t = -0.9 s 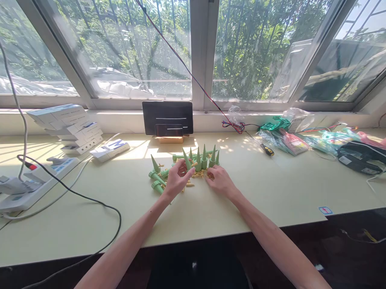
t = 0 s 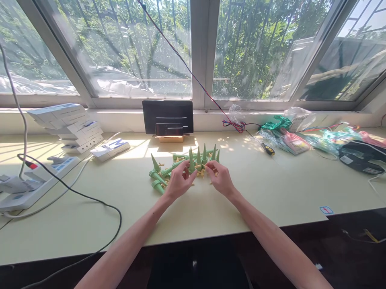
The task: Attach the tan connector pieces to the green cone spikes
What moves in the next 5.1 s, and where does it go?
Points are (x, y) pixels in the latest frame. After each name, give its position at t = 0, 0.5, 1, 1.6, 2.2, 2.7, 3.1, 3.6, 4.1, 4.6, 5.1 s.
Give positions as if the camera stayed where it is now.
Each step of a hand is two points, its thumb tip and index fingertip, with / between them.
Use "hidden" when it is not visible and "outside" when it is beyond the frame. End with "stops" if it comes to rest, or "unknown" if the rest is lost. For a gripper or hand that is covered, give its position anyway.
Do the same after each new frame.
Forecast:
left hand: (198, 171)/(195, 162) (197, 171)/(195, 162) (198, 173)/(197, 165) (198, 174)/(197, 167) stops
right hand: (207, 167)/(205, 169) (206, 167)/(204, 170) (205, 168)/(203, 170) (203, 170)/(202, 170) (203, 170)/(202, 171) (204, 169)/(204, 174) (204, 167)/(209, 179) (201, 172)/(201, 171) (203, 169)/(206, 181) (202, 170)/(202, 174) (200, 172)/(201, 172)

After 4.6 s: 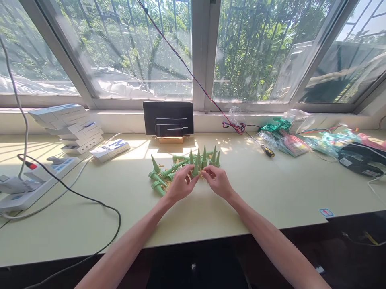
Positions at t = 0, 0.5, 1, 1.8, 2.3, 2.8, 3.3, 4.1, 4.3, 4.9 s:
right hand: (202, 172)/(203, 176) (201, 173)/(201, 173) (202, 171)/(204, 179) (203, 171)/(204, 177) (205, 169)/(209, 182) (203, 171)/(204, 177) (204, 171)/(208, 182) (205, 168)/(208, 182) (204, 170)/(206, 182) (204, 168)/(210, 183)

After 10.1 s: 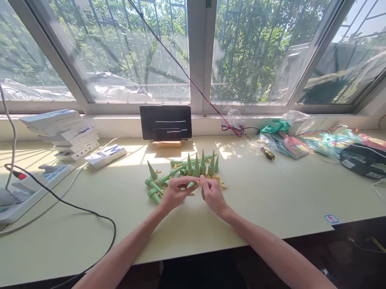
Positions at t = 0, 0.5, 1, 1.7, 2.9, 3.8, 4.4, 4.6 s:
green cone spike: (191, 185) (185, 184) (185, 185) (193, 186) (205, 184) (222, 166) stops
left hand: (197, 186)/(200, 182) (197, 190)/(198, 187) (196, 191)/(197, 190) (196, 186)/(202, 184) (205, 190)/(207, 180) (202, 191)/(208, 191) (202, 189)/(207, 189) (199, 189)/(208, 191)
right hand: (201, 176)/(207, 192) (200, 184)/(201, 198) (200, 187)/(200, 201) (202, 177)/(207, 192) (213, 181)/(213, 184) (223, 161)/(226, 167) (226, 161)/(226, 162) (217, 164)/(217, 163)

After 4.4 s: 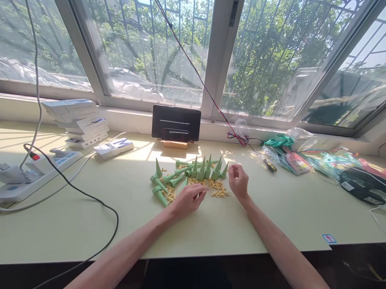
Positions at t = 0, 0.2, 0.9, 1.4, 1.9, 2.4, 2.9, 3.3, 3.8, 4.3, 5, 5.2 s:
green cone spike: (217, 169) (217, 169) (216, 169) (217, 168) (230, 152) (208, 177) (206, 181) (205, 182) (190, 165) (195, 169) (198, 173) (198, 172)
left hand: (205, 192)/(209, 192) (202, 191)/(210, 195) (203, 197)/(210, 202) (202, 197)/(209, 203) (205, 193)/(211, 193) (206, 192)/(208, 180) (207, 194)/(207, 179) (208, 194)/(207, 178) (194, 175)/(189, 162) (198, 180)/(195, 165) (199, 183)/(197, 167) (199, 183)/(197, 167)
right hand: (230, 168)/(229, 169) (221, 170)/(221, 168) (217, 169)/(216, 169) (217, 167)/(217, 167) (228, 158)/(229, 156) (207, 182)/(209, 184) (205, 185)/(209, 189) (205, 185)/(209, 191) (201, 191)/(199, 191) (196, 197)/(193, 198) (197, 196)/(194, 193) (199, 194)/(195, 192)

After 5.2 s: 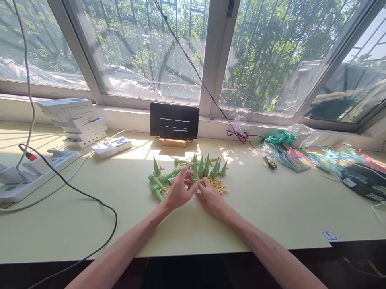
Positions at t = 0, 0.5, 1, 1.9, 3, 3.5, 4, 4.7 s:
green cone spike: (195, 170) (194, 171) (197, 173) (198, 175) (198, 174) (199, 174) stops
left hand: (198, 182)/(195, 165) (198, 181)/(194, 165) (200, 183)/(197, 168) (200, 185)/(199, 169) (200, 185)/(199, 169) (200, 186)/(200, 169) (199, 185)/(201, 170) (200, 186)/(202, 172)
right hand: (198, 192)/(193, 190) (203, 182)/(204, 182) (204, 181)/(204, 182) (207, 179)/(208, 179) (206, 179)/(205, 179) (206, 179)/(203, 178) (206, 179)/(204, 184) (208, 178)/(208, 191)

